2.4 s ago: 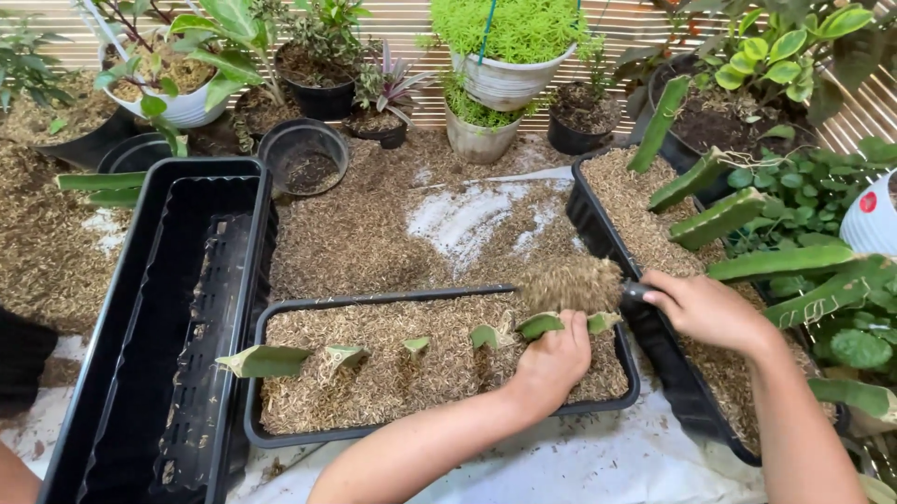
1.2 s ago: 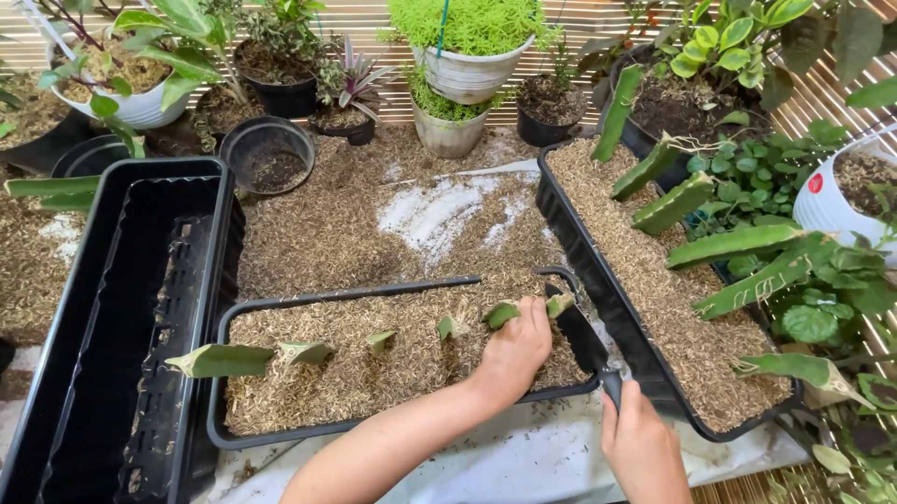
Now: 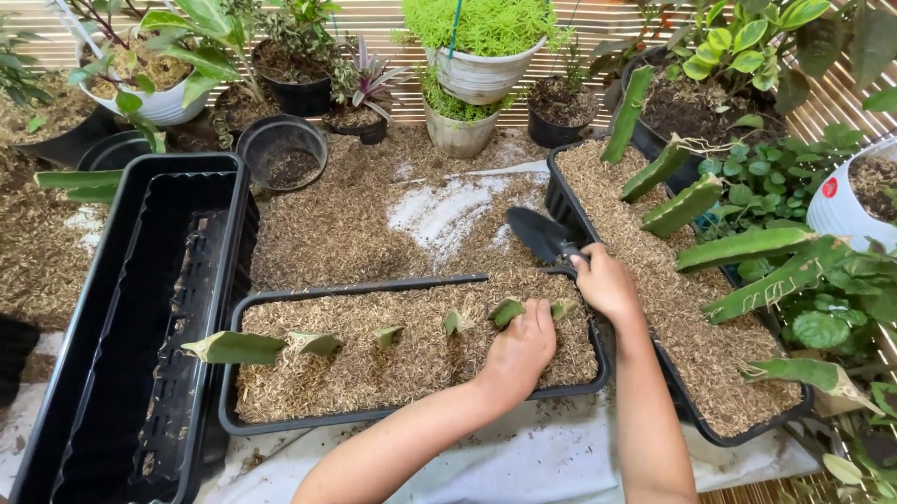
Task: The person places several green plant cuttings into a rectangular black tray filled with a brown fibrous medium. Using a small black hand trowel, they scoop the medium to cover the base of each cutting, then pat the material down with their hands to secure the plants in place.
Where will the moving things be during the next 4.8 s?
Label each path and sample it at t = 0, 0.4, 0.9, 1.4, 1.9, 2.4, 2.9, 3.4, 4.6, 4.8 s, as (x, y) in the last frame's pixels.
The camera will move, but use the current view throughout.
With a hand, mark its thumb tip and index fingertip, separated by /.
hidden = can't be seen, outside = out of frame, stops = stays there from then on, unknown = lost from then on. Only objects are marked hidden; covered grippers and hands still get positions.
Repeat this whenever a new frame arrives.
small black hand trowel: (552, 244) (489, 258) (469, 267) stops
left hand: (540, 320)/(539, 305) (540, 317)/(538, 304) (542, 318)/(538, 303) (524, 324)/(536, 301) (530, 328)/(538, 296) (560, 412)/(549, 362) (550, 394)/(529, 359) (530, 411)/(510, 358) (565, 433)/(545, 359) (574, 428)/(549, 355)
right hand: (569, 262)/(576, 260) (528, 249)/(514, 246) (526, 283)/(500, 292) (587, 335)/(560, 290) (560, 391)/(549, 355) (590, 358)/(568, 316) (594, 343)/(572, 332) (518, 352)/(518, 328) (592, 338)/(557, 306) (585, 328)/(527, 293)

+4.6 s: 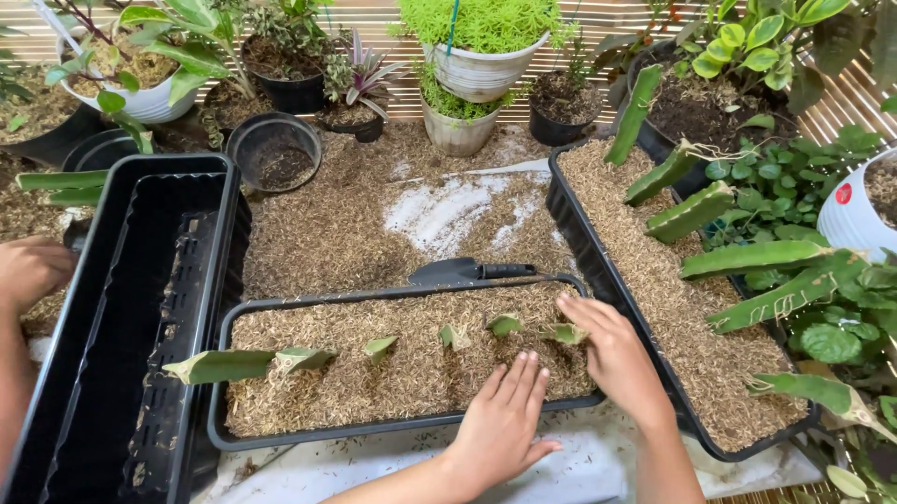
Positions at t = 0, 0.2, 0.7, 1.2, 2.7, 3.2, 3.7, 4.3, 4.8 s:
small black hand trowel: (468, 272) (468, 272) (468, 272) (468, 272) (473, 276) (499, 196) (474, 195) (437, 270) (521, 257)
left hand: (567, 448)/(546, 370) (576, 442)/(550, 365) (580, 436)/(544, 358) (573, 428)/(546, 357) (430, 440)/(438, 415) (236, 412)/(213, 409) (234, 399)/(208, 400) (236, 399)/(211, 402) (247, 427)/(228, 435)
right hand: (595, 349)/(559, 316) (587, 338)/(528, 302) (582, 344)/(524, 315) (571, 332)/(529, 305) (517, 285)/(517, 276) (513, 209)/(524, 200) (490, 204)/(497, 216) (451, 257)/(467, 273) (540, 242)/(576, 273)

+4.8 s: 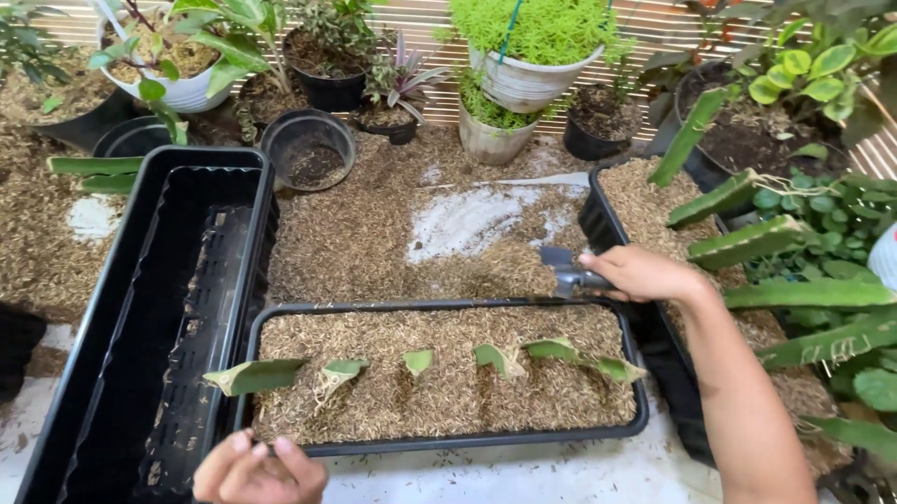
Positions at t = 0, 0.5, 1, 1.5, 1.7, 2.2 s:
small black hand trowel: (561, 273) (622, 317) (630, 312) (675, 242) (650, 270) (657, 295)
left hand: (276, 436)/(257, 445) (548, 455)/(557, 431) (586, 443)/(575, 378) stops
right hand: (579, 258)/(616, 293) (661, 319)/(667, 332) (662, 321)/(675, 318) (657, 293)/(644, 287) (605, 287)/(588, 281) (613, 307)/(585, 289)

